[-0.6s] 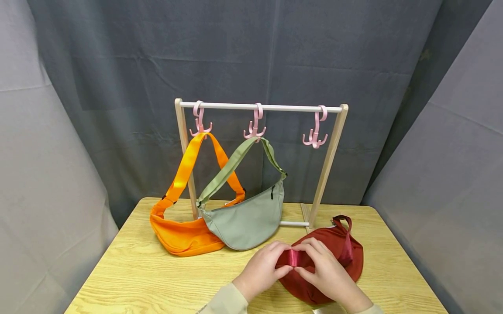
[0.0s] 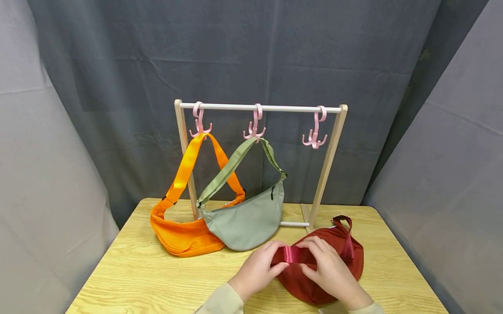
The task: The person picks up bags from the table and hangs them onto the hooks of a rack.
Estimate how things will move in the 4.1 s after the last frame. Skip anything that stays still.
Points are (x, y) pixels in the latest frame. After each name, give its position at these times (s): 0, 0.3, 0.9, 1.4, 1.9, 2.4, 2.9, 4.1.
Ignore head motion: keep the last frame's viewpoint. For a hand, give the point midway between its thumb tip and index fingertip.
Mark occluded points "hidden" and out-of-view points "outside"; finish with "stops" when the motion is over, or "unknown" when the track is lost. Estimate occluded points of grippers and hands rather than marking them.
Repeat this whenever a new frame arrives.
dark red shoulder bag: (321, 263) (319, 263) (317, 264) (315, 265) (314, 265) (312, 265) (313, 265) (307, 264)
left hand: (294, 253) (292, 251) (283, 249) (278, 246) (275, 241) (274, 235) (275, 230) (271, 218)
right hand: (305, 253) (308, 251) (313, 249) (317, 247) (318, 242) (319, 232) (319, 223) (318, 209)

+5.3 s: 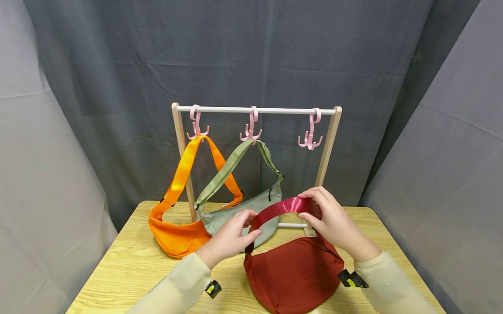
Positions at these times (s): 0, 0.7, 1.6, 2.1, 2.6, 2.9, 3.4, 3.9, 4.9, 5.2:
dark red shoulder bag: (294, 269) (291, 268) (289, 270) (289, 270) (288, 270) (289, 269) (290, 268) (290, 268) (280, 268) (279, 267)
left hand: (268, 223) (271, 223) (278, 223) (277, 221) (274, 216) (273, 213) (272, 208) (273, 201) (270, 195) (270, 192)
right hand: (305, 206) (296, 211) (286, 219) (285, 219) (287, 216) (290, 214) (292, 210) (294, 203) (297, 195) (297, 192)

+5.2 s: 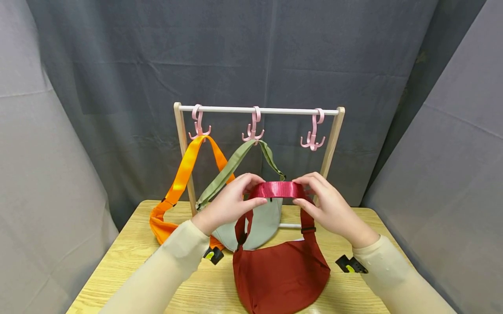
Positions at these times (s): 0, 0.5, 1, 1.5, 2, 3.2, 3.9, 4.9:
dark red shoulder bag: (281, 269) (281, 268) (274, 264) (274, 264) (274, 262) (274, 252) (276, 245) (279, 243)
left hand: (272, 193) (275, 186) (275, 182) (275, 180) (276, 176) (282, 168) (284, 161) (285, 155)
right hand: (300, 193) (302, 188) (304, 183) (304, 180) (305, 177) (310, 169) (311, 161) (322, 150)

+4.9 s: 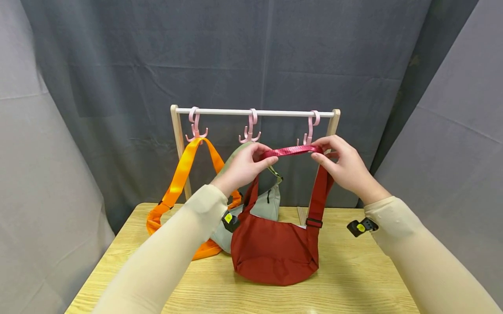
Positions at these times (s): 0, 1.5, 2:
right hand: (318, 152) (325, 143) (328, 144)

